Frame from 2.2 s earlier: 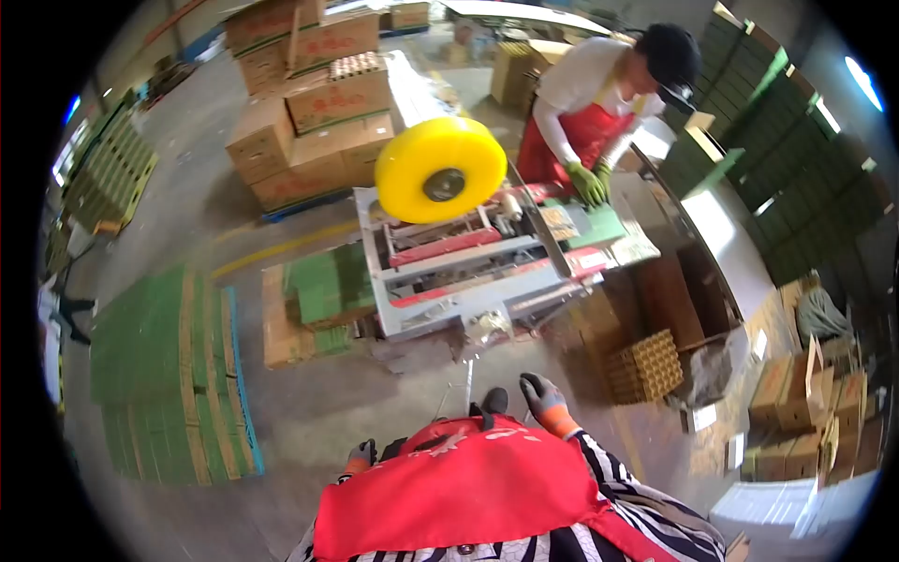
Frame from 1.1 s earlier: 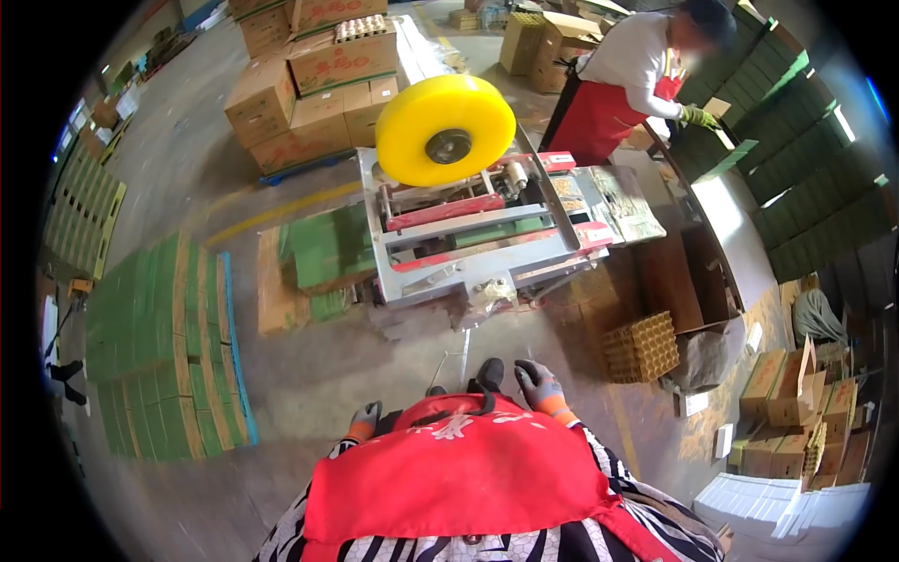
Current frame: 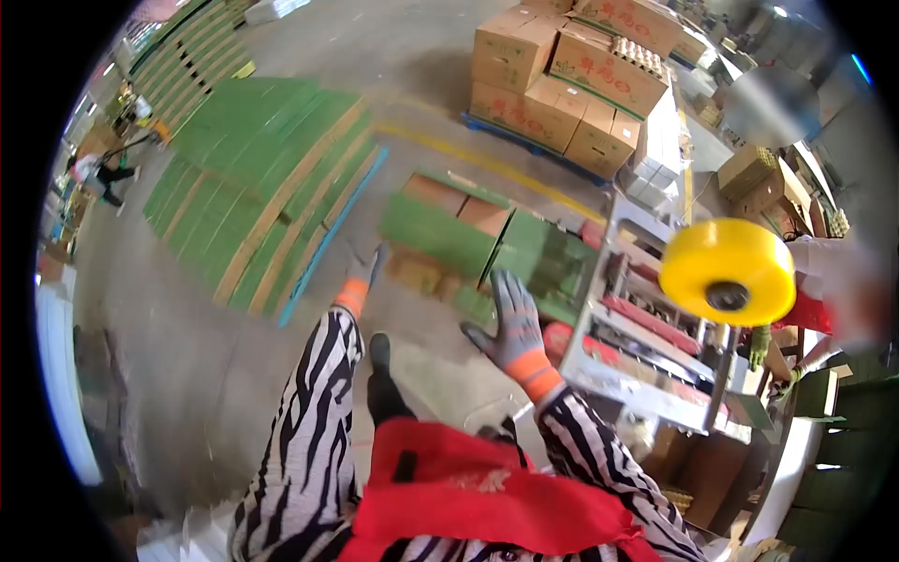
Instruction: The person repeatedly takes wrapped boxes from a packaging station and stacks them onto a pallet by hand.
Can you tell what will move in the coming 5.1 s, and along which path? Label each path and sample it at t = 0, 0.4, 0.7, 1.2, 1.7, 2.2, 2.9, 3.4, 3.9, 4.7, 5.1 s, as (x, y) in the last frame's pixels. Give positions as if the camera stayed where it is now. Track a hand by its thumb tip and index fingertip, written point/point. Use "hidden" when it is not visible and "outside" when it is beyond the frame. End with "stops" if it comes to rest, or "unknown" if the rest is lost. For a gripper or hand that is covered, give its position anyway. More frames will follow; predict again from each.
green cardboard box with loose flaps: (447, 228) (435, 187) (453, 127) (673, 198) (679, 236) hidden hidden hidden hidden hidden hidden
green cardboard box: (541, 264) (541, 264) (541, 264) (541, 264) (529, 267) (439, 235) (419, 143) (352, 193) (549, 104) (676, 236) hidden
strip of clear packing tape: hidden hidden hidden hidden hidden (441, 228) (386, 126) (722, 256) (421, 454) (484, 447) hidden
left hand: (375, 256)/(345, 240) (390, 211)/(397, 212) (412, 148)/(424, 154) (661, 180)/(644, 175) (521, 222)/(528, 215) (410, 197)/(415, 205) (368, 140)/(387, 136) (285, 185)/(335, 134) (490, 72)/(513, 75) (678, 172)/(676, 183) (548, 184)/(553, 184)
right hand: (468, 328)/(502, 273) (455, 247)/(479, 218) (449, 244)/(485, 226) (462, 302)/(493, 299) (500, 287)/(509, 287) (435, 259)/(462, 273) (357, 172)/(353, 187) (831, 346)/(821, 309) (399, 465)/(398, 479) (466, 489)/(472, 504) (487, 365)/(502, 373)

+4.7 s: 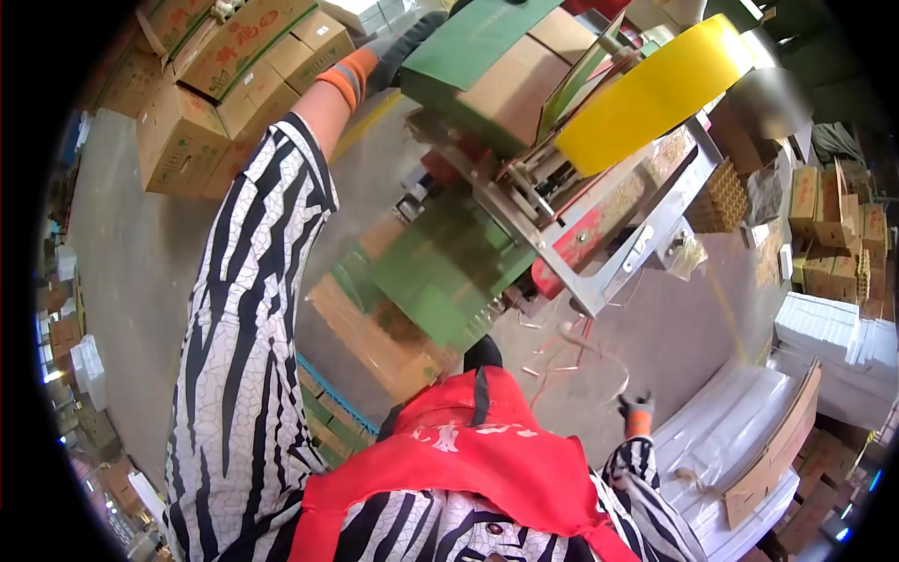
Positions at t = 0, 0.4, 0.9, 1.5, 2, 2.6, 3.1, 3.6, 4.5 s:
green cardboard box: (447, 263) (447, 263) (384, 336) (375, 335) (349, 353) (361, 310) (345, 334) (193, 427) (209, 442)
green cardboard box: hidden hidden hidden (370, 315) (370, 315) (416, 373) (388, 363) (181, 357) (194, 392)
left hand: (433, 27)/(441, 31) (359, 203)/(359, 186) (344, 324)/(332, 298) (366, 344)/(353, 332) (322, 395)/(333, 382) (367, 356)/(364, 348) (337, 369)/(329, 350) (239, 440)/(235, 439) (237, 439)/(245, 437)
right hand: (627, 390)/(640, 387) (544, 362)/(554, 343) (402, 374)/(417, 358) (450, 332)/(467, 309) (474, 316)/(477, 304) (474, 390)/(492, 370) (491, 364)/(502, 348) (188, 330)/(191, 316) (186, 370)/(189, 365)

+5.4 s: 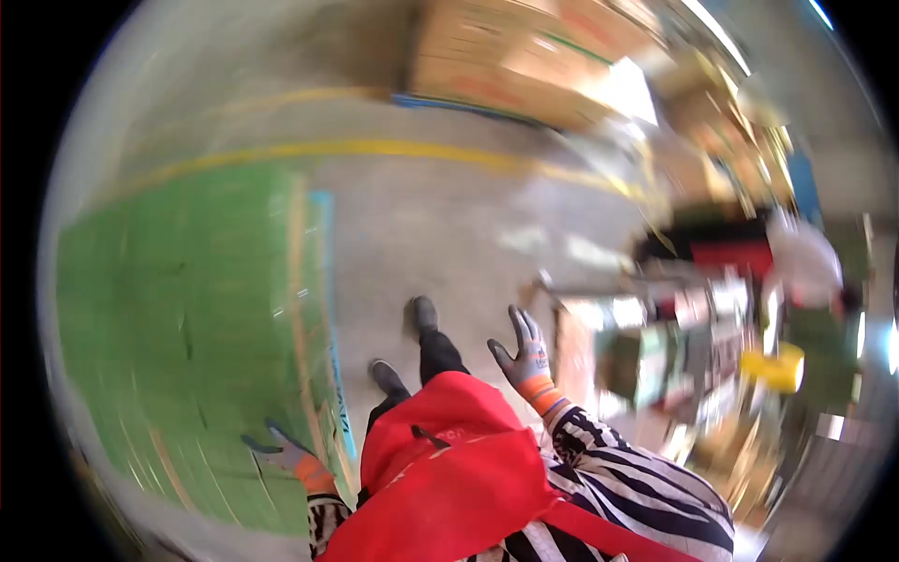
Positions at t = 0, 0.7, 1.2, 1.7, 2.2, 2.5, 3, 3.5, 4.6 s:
green cardboard box with torn stripe: (632, 362) (651, 403) (530, 453) outside outside (127, 524) (109, 482) (111, 484) (118, 495)
green cardboard box: hidden (681, 370) (655, 428) outside outside (111, 486) (94, 430) (92, 408) hidden
left hand: (280, 414)/(247, 423) (586, 389)/(583, 350) (463, 465)/(448, 451) outside outside (142, 518)/(143, 511) (124, 478)/(125, 475) (120, 482)/(126, 483) (357, 528)/(358, 514)
right hand: (494, 345)/(514, 310) (654, 380)/(660, 387) (639, 445)/(632, 433) (488, 551)/(479, 532) (198, 543)/(193, 526) (108, 460)/(110, 450) (88, 406)/(91, 395) (86, 398)/(90, 387) (520, 436)/(572, 436)

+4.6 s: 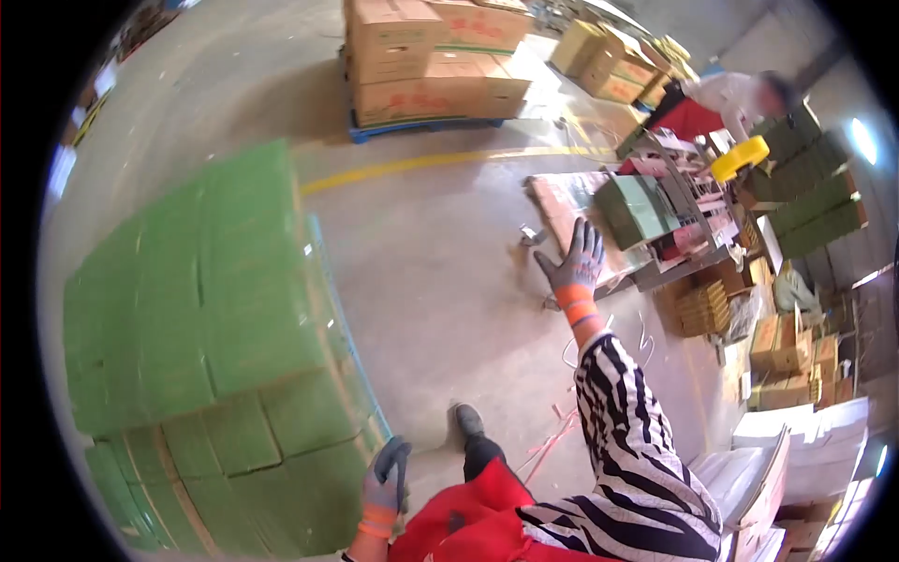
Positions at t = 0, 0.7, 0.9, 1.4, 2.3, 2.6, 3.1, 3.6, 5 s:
green cardboard box: (635, 211) (654, 230) (635, 229) (613, 266) (649, 236) (618, 235) (555, 203) (580, 221) (156, 528)
green cardboard box: hidden hidden hidden hidden hidden (682, 186) (663, 194) (635, 248) (131, 467)
left hand: (398, 463)/(396, 443) (598, 247)/(573, 252) (604, 269)/(567, 254) (599, 279)/(566, 287) (594, 262)/(577, 272) (594, 248)/(569, 257) (539, 211)/(519, 223) (560, 224)/(542, 224) (168, 552)/(174, 549)
right hand: (540, 254)/(584, 219) (631, 304)/(641, 266) (626, 306)/(633, 270) (619, 338)/(625, 295) (673, 275)/(668, 253) (666, 239)/(680, 220) (642, 229)/(651, 198) (661, 270)/(659, 265) (121, 454)/(111, 438)

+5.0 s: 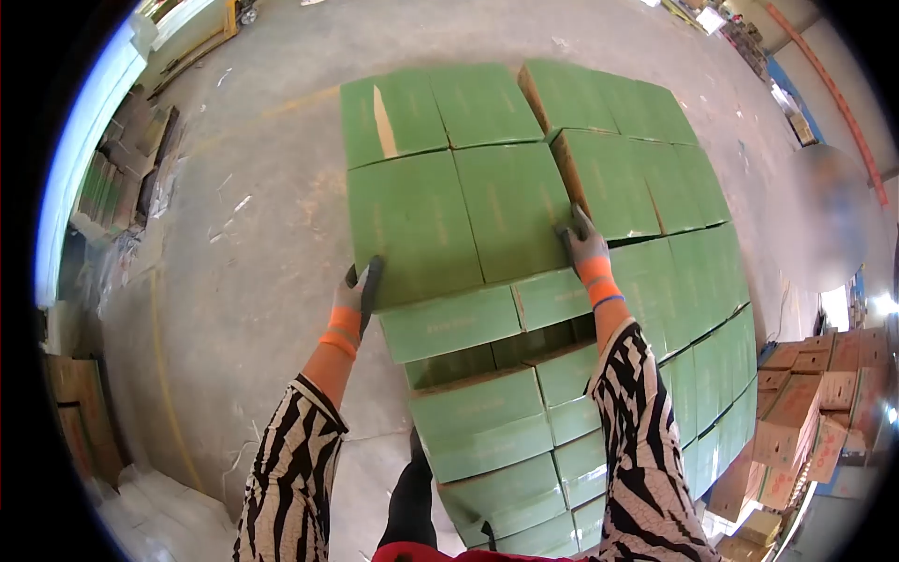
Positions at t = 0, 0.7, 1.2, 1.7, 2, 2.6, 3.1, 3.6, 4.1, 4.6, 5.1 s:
green cardboard box: hidden outside outside outside outside outside (431, 378) (432, 352) stops
green cardboard box: hidden hidden hidden outside outside outside (549, 357) (538, 317) stops
left hand: (375, 261)/(374, 258) outside/(576, 549) outside outside outside outside (398, 432)/(393, 417) (382, 416)/(373, 398) outside/(555, 560) outside outside
right hand: (562, 229)/(578, 205) outside/(694, 559) outside outside outside outside (610, 379)/(595, 365) (611, 412)/(633, 388) outside outside outside

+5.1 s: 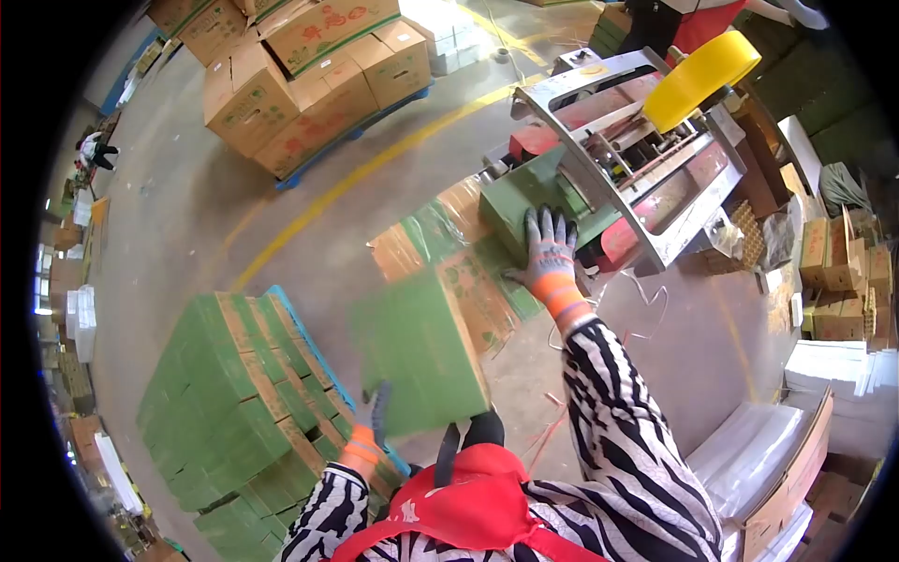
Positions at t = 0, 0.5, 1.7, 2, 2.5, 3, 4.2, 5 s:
green cardboard box: (417, 351) (413, 325) (297, 546) stops
green cardboard box: (548, 208) (525, 308) (264, 500) stops
green cardboard box: hidden hidden hidden (527, 218) (527, 218) (467, 323) (412, 323) (357, 520)
green cardboard box: hidden hidden hidden hidden hidden (555, 197) (502, 319) (289, 501)
left hand: (372, 387)/(374, 379) (377, 350)/(373, 338) (315, 556)/(317, 552) outside (334, 488)/(331, 475) (407, 352)/(413, 341) (358, 359)/(359, 343) (359, 552)/(363, 547)
right hand: (514, 271)/(534, 211) (566, 338)/(584, 308) (256, 485)/(244, 474) (249, 517)/(235, 511) (442, 302)/(461, 255) (475, 402)/(455, 369) (550, 344)/(548, 326) (283, 480)/(276, 468)

